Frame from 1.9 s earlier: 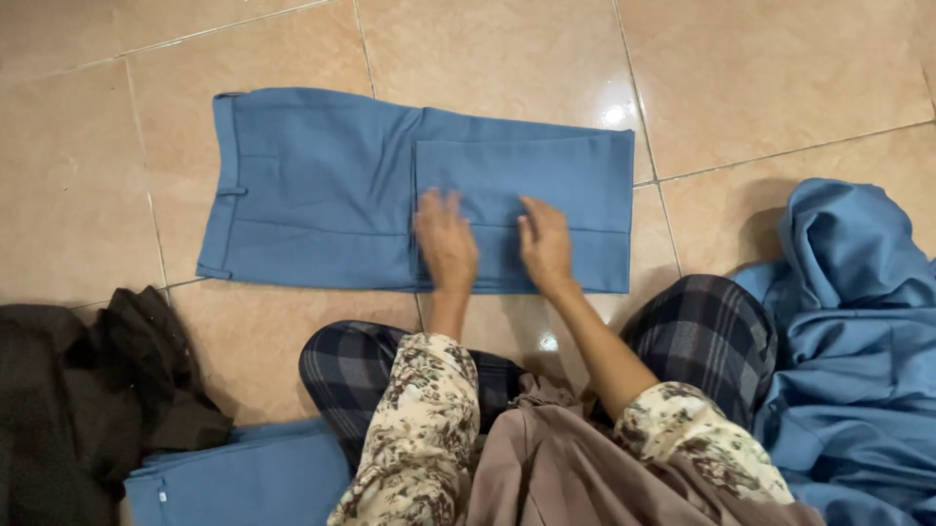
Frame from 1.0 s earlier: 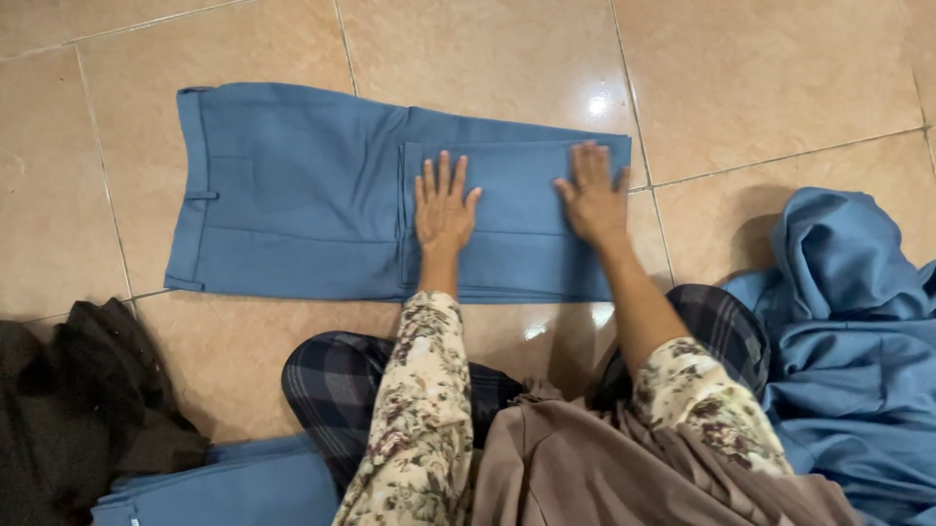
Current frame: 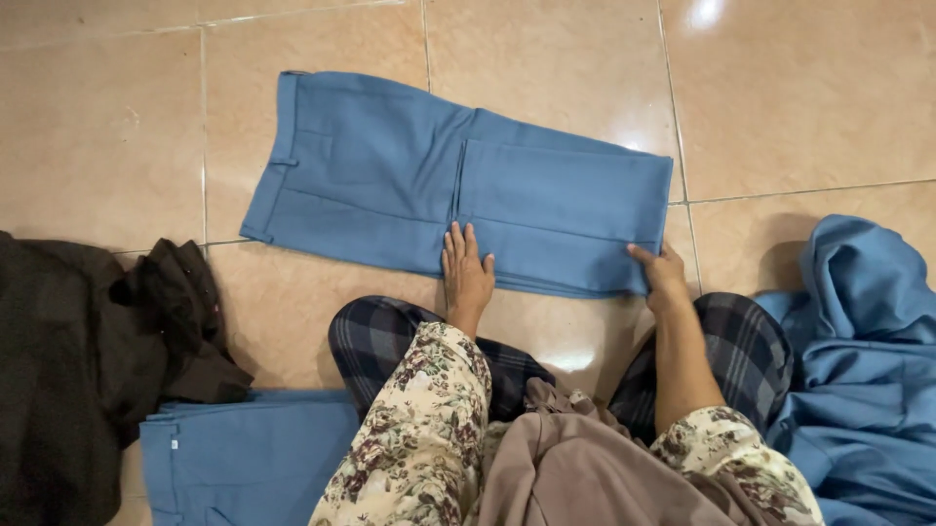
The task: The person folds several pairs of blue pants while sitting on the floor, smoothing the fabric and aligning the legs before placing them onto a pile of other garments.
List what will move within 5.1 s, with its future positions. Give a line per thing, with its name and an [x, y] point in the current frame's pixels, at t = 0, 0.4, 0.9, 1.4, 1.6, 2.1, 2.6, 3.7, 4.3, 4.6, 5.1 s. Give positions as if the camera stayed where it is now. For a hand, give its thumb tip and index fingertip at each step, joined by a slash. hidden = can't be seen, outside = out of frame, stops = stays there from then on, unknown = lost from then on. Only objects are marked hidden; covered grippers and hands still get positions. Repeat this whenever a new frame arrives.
blue pants: [461, 193] [538, 206] [557, 224] [548, 225] [545, 225] [547, 232] [543, 230] [538, 224] [535, 225] [540, 221] [543, 229]
left hand: [491, 257]/[469, 227] [550, 259]/[538, 238] [587, 241]/[578, 242] [477, 233]/[470, 225] [457, 238]/[444, 230] [461, 259]/[441, 233] [495, 259]/[479, 233] stops
right hand: [626, 242]/[645, 228] [721, 211]/[724, 196] [574, 224]/[580, 199] [568, 259]/[567, 238] [586, 273]/[585, 252] [573, 276]/[572, 255] [492, 262]/[492, 232] [549, 189]/[567, 155] [573, 182]/[594, 150] [562, 262]/[571, 229] [604, 254]/[617, 226]

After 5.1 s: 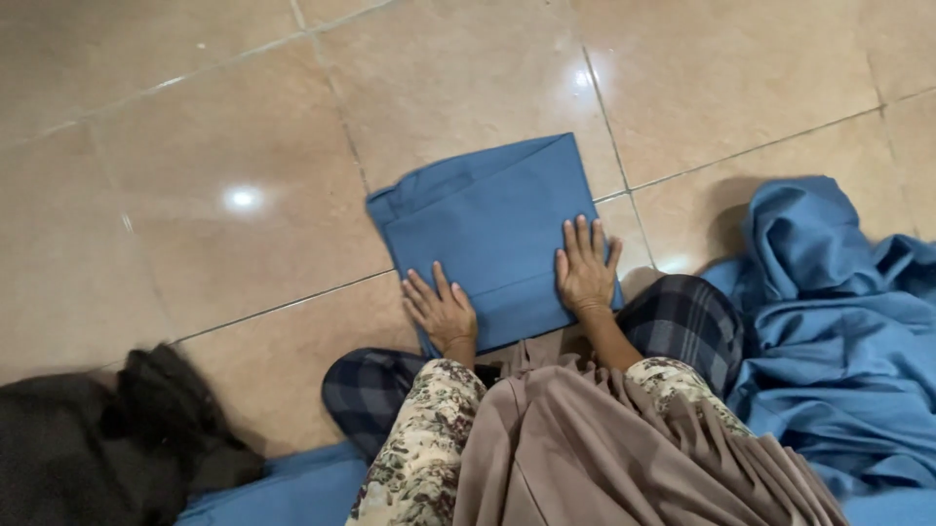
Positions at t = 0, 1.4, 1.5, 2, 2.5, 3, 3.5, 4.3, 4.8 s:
blue pants: [494, 241] [454, 280] [479, 236] [480, 243] [471, 276] [481, 267] [496, 255] [518, 259] [505, 266]
left hand: [454, 286]/[433, 263] [486, 299]/[440, 255] [499, 291]/[496, 286] [504, 322]/[491, 317] [481, 359]/[453, 343] [484, 349]/[458, 332] [531, 349]/[532, 352] [453, 266]/[428, 266] [448, 267]/[433, 260]
right hand: [558, 251]/[566, 221] [518, 323]/[517, 291] [530, 305]/[536, 285] [525, 302]/[539, 296] [542, 221]/[563, 217] [555, 200]/[580, 186] [560, 271]/[580, 249] [577, 266]/[596, 245] [549, 255]/[561, 223]

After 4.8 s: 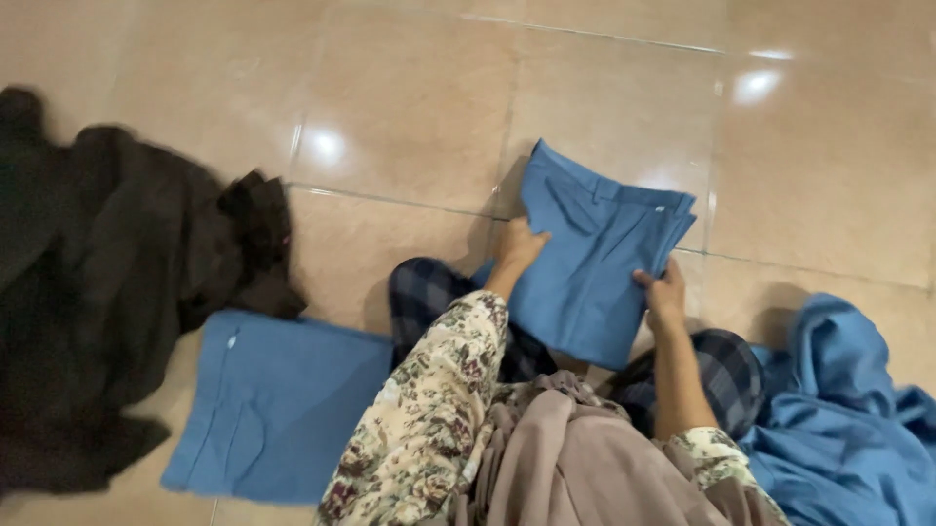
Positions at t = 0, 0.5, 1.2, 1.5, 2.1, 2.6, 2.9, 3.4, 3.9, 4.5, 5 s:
blue pants: [592, 260] [395, 247] [303, 393] [302, 404] [291, 393] stops
left hand: [549, 235]/[534, 227] [332, 279]/[325, 291] [307, 454]/[313, 465] [317, 461]/[319, 470] [311, 397]/[264, 406] [382, 283]/[340, 270] [460, 223]/[429, 201] [589, 238]/[571, 210] [716, 315]/[717, 280] outside/[850, 521] [820, 488]/[837, 501]
right hand: [635, 268]/[656, 249] [443, 215]/[442, 176] [357, 339]/[324, 305] [344, 343]/[306, 318] [333, 374]/[309, 350] [403, 274]/[392, 241] [479, 225]/[486, 190] [606, 237]/[625, 210] [735, 305]/[768, 291] outside/[888, 524] outside

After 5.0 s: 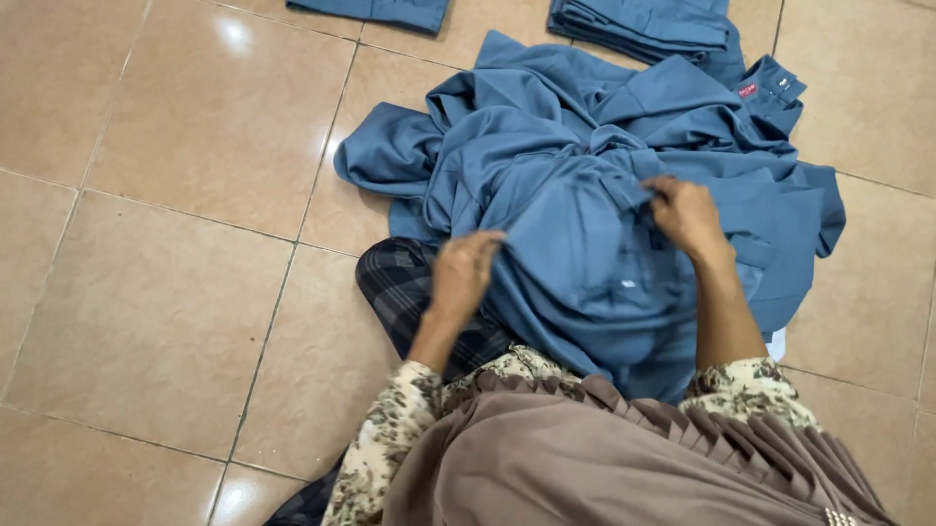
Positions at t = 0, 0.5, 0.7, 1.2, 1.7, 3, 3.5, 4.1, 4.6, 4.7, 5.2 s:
blue pants: [600, 270] [526, 249] [526, 249] [543, 255] [403, 261] [420, 285] [398, 273] [316, 326] [307, 332] [308, 341] [284, 383]
left hand: [496, 247]/[504, 240] [354, 214]/[353, 196] [438, 197]/[437, 186] [507, 211]/[487, 215] [272, 225]/[261, 206] [292, 363]/[321, 360] [279, 334]/[267, 345] [228, 504]/[243, 514] [308, 384]/[331, 390] [295, 388]/[319, 395] [222, 483]/[249, 485]
right hand: [657, 199]/[642, 186] [577, 129]/[572, 117] [654, 145]/[658, 139] [673, 182]/[696, 157] [381, 121]/[403, 42] [365, 376]/[348, 357] [369, 346]/[348, 336] [336, 374]/[316, 369] [360, 381]/[323, 371] [373, 385]/[336, 373] [321, 391]/[282, 397]

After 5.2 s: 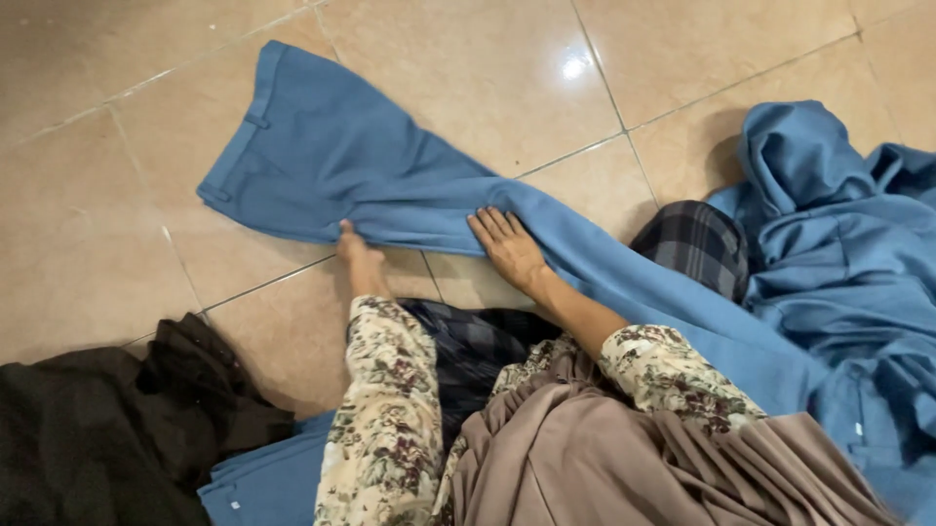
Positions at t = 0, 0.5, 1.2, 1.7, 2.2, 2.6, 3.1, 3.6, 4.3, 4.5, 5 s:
blue pants: [468, 207] [431, 224] [397, 192] [357, 225] [354, 208] [350, 227] [351, 227] [374, 225] stops
left hand: [345, 219]/[350, 238] [349, 240]/[354, 267] [315, 223]/[331, 231] [297, 281]/[318, 298] [274, 269]/[288, 285] [287, 277]/[299, 295] [298, 277]/[303, 299] [333, 275]/[331, 299] [392, 152]/[386, 145] [404, 158]/[393, 170] [402, 144]/[412, 136]
right hand: [493, 245]/[470, 218] [485, 256]/[460, 235] [515, 231]/[500, 213] [535, 196]/[527, 198] [561, 145]/[552, 136] [553, 227]/[557, 216] [534, 176]/[548, 160] [606, 185]/[623, 175] [590, 191]/[608, 172] stops

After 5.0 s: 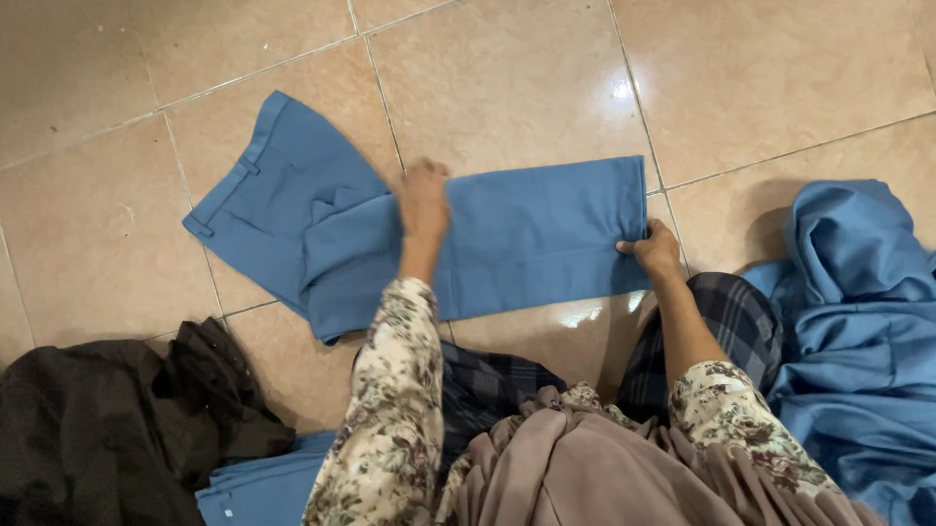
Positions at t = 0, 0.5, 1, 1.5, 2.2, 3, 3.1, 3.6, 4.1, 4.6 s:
blue pants: [402, 248] [402, 254] [488, 246] [511, 215] [453, 212] [450, 215] [452, 213] [460, 215] [462, 218] [555, 233]
left hand: [435, 181]/[445, 175] [469, 257]/[449, 233] [554, 261]/[536, 232] [633, 247]/[629, 219] [472, 290]/[474, 279] [439, 230]/[441, 260] [463, 245]/[443, 247] [453, 240]/[445, 214] [460, 260]/[459, 231] [573, 281]/[570, 244]
right hand: [621, 244]/[641, 223] [621, 241]/[637, 225] [791, 223]/[795, 199] [738, 222]/[758, 192] [620, 185]/[629, 168] [502, 248]/[507, 223] [552, 228]/[560, 213] [640, 236]/[645, 235] [644, 237]/[641, 241] [711, 208]/[717, 202]

